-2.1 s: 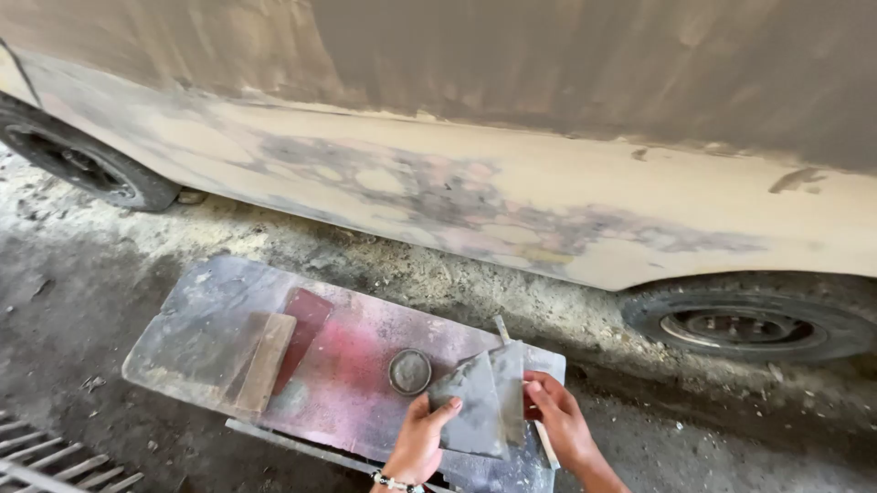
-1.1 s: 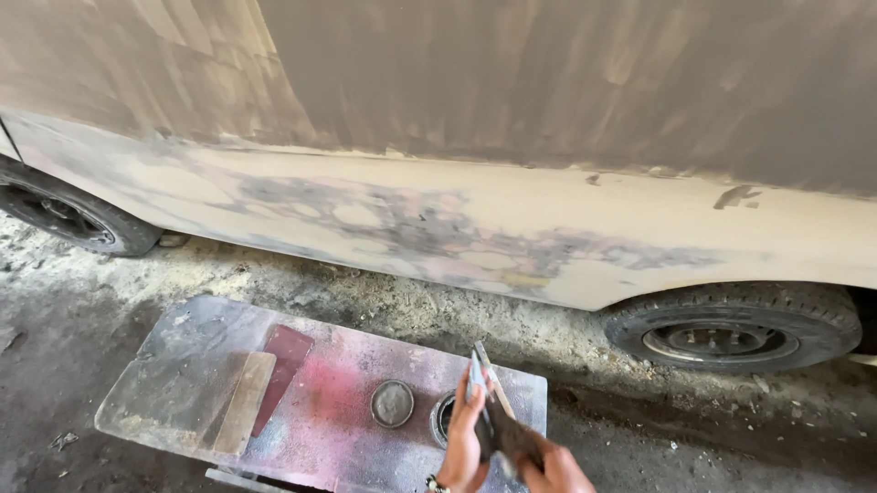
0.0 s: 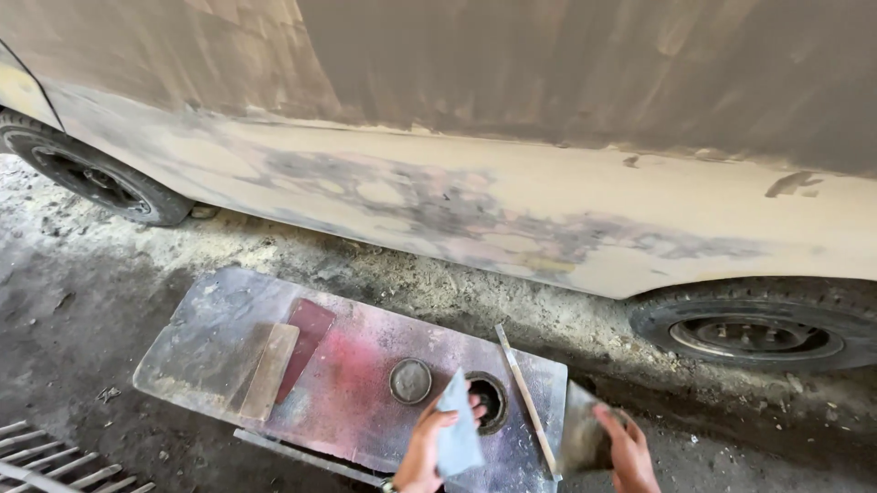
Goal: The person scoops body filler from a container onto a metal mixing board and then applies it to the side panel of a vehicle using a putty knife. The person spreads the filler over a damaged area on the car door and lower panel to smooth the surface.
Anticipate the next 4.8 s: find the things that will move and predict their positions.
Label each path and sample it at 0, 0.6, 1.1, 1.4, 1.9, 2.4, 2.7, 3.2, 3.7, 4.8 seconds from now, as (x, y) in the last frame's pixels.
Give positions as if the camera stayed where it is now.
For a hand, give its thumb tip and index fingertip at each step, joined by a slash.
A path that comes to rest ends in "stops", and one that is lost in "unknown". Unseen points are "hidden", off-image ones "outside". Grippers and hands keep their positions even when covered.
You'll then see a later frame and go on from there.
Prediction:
gray metal mixing plate: (458, 427) (432, 444) (427, 441) (451, 466) outside (411, 472) (425, 470) (441, 440) (431, 418) (461, 423)
stained metal putty spreader: (586, 431) (553, 478) outside hidden hidden hidden outside outside outside hidden
long stirring stick: (528, 401) (523, 390) (540, 395) (517, 437) outside outside outside (478, 466) (501, 472) outside
left hand: (453, 420)/(466, 383) (410, 420)/(434, 396) (412, 410)/(442, 398) (441, 433)/(496, 437) (444, 453)/(506, 470) (395, 447)/(440, 431) (409, 439)/(430, 447) (427, 415)/(438, 411) (418, 399)/(431, 400) (439, 384)/(460, 391)
right hand: (592, 430)/(599, 423) (544, 433)/(560, 437) (568, 458)/(572, 454) outside outside outside outside/(534, 485) (501, 474)/(510, 466) (527, 481)/(527, 479) outside

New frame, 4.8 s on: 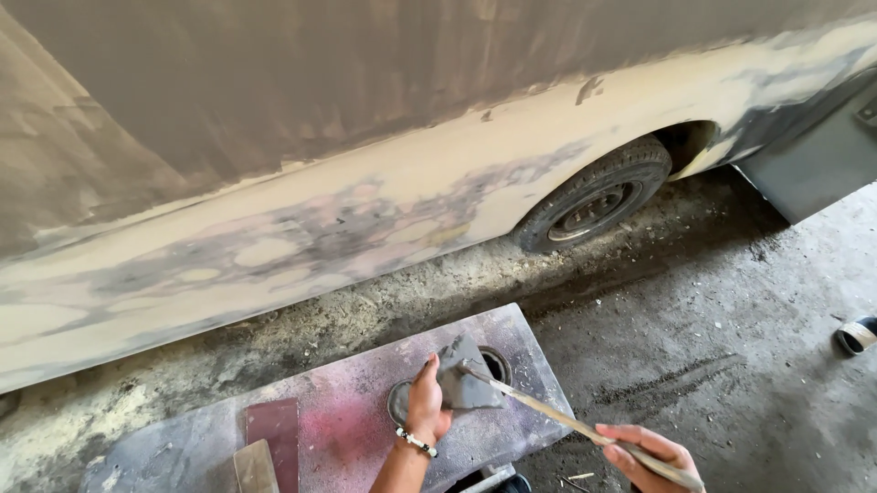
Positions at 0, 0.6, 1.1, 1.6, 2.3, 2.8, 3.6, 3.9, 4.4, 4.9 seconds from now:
gray metal mixing plate: (466, 377) (466, 372) (462, 380) (454, 381) (476, 385) (477, 384) (472, 389) (480, 393) (476, 385) (356, 462)
stained metal putty spreader: hidden hidden (609, 488) (579, 452) (665, 477) (628, 469) (583, 459) hidden hidden hidden
long stirring stick: (575, 425) (583, 433) (576, 402) (551, 393) (606, 401) (584, 434) (554, 390) (555, 381) (547, 351) (456, 363)
open can of body filler: (489, 370) (489, 370) (489, 370) (489, 370) (489, 370) (489, 370) (489, 370) (489, 370) (518, 354) (390, 413)
left hand: (431, 357)/(449, 354) (431, 353)/(445, 352) (434, 359)/(443, 358) (426, 361)/(436, 360) (443, 365)/(455, 361) (445, 362)/(460, 361) (441, 368)/(450, 368) (444, 373)/(457, 372) (440, 378)/(447, 374) (303, 471)/(321, 450)
right hand: (611, 449)/(606, 431) (624, 472)/(612, 455) (590, 413)/(582, 402) (560, 389)/(552, 390) (646, 407)/(630, 403) (635, 473)/(628, 463) (563, 406)/(555, 388) (520, 431)/(547, 385) (491, 377)/(493, 343) (393, 432)/(395, 391)

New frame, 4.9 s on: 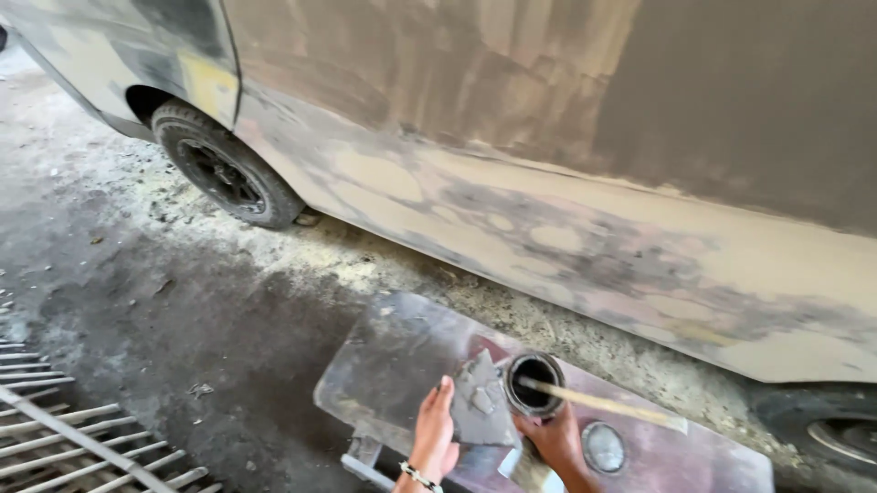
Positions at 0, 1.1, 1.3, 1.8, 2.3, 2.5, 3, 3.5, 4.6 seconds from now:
gray metal mixing plate: (481, 404) (356, 314) (360, 292) (269, 195) (218, 160) (194, 141) (165, 110) (185, 120) (168, 67)
stained metal putty spreader: hidden hidden hidden hidden (324, 211) (324, 208) (254, 172) (236, 146) (225, 128)
left hand: (447, 376)/(462, 377) (325, 290)/(348, 296) (326, 270)/(336, 282) (246, 194)/(249, 178) (199, 167)/(208, 147) (175, 146)/(188, 129) (153, 101)/(158, 94) (169, 104)/(179, 111) (161, 79)/(172, 64)

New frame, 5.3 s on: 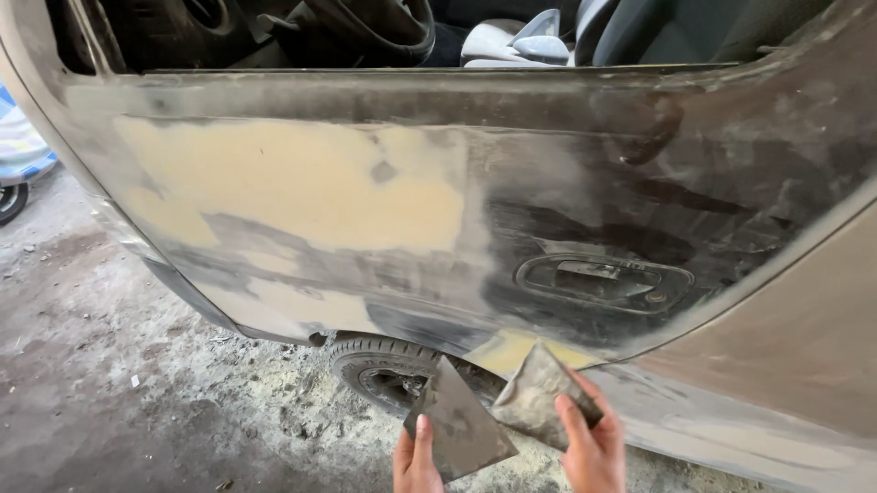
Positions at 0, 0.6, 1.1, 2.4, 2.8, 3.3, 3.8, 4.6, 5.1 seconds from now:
gray metal mixing plate: (458, 425) (421, 388) (365, 361) (271, 428) (267, 361) (306, 350) (314, 348) (358, 351) (363, 359)
stained metal putty spreader: (543, 398) (482, 402) (464, 437) outside (331, 460) (279, 330) (325, 333) (367, 217) (388, 168)
left hand: (420, 420)/(430, 405) (375, 377)/(390, 367) (333, 359)/(353, 343) (242, 395)/(270, 389) (251, 360)/(263, 333) (284, 361)/(303, 334) (303, 358)/(314, 314) (334, 358)/(345, 317) (341, 371)/(350, 329)
right hand: (561, 405)/(561, 375) (485, 437)/(484, 409) (480, 445)/(492, 423) outside/(302, 486) (341, 475)/(365, 461) (263, 362)/(278, 343) (298, 386)/(312, 350) (361, 243)/(365, 220) (387, 192)/(374, 170)

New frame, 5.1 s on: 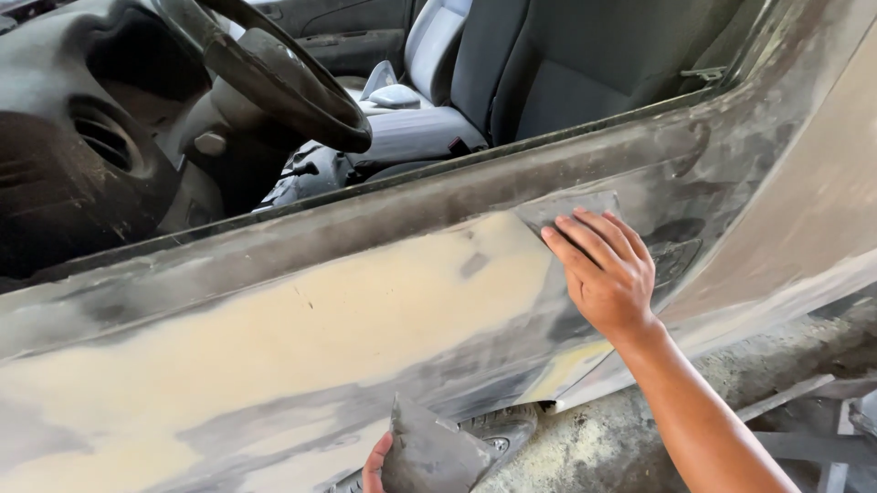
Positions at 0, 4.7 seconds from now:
gray metal mixing plate: (432, 449) (440, 421)
stained metal putty spreader: (565, 222) (537, 318)
left hand: (423, 477)/(390, 432) (416, 448)/(393, 402)
right hand: (566, 244)/(547, 230) (532, 344)/(512, 319)

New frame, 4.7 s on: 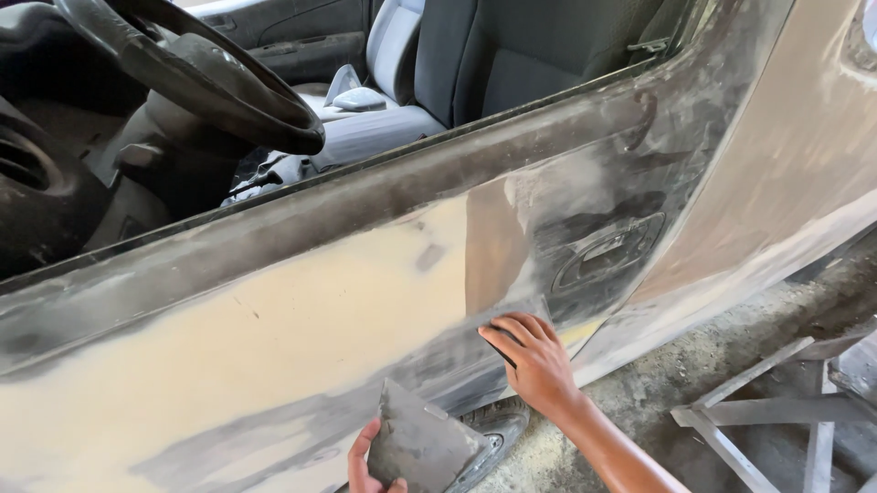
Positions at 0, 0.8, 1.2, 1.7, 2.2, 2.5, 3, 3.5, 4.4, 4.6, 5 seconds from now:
gray metal mixing plate: (422, 441) (443, 410) (450, 403) (434, 385) (409, 383) (396, 380) (396, 393) (392, 404) (402, 425) (426, 426) (449, 408)
stained metal putty spreader: (510, 326) (437, 374) (443, 364) (470, 374) (480, 231) (469, 226) (474, 294) (480, 369) (510, 441) (485, 451) (485, 427)
left hand: (398, 474)/(370, 426) (435, 440)/(405, 393) (444, 438)/(418, 394) (432, 425)/(396, 376) (399, 424)/(351, 368) (385, 423)/(338, 366) (385, 437)/(338, 378) (376, 442)/(332, 383) (375, 424)/(366, 393) (405, 439)/(400, 407) (446, 457)/(443, 420)
right hand: (507, 354)/(484, 330) (492, 413)/(464, 377) (490, 408)/(469, 374) (503, 393)/(477, 364) (480, 264)/(456, 235) (467, 258)/(445, 231) (474, 322)/(451, 297) (490, 388)/(475, 360) (523, 424)/(523, 406) (502, 439)/(499, 416) (487, 416)/(484, 390)

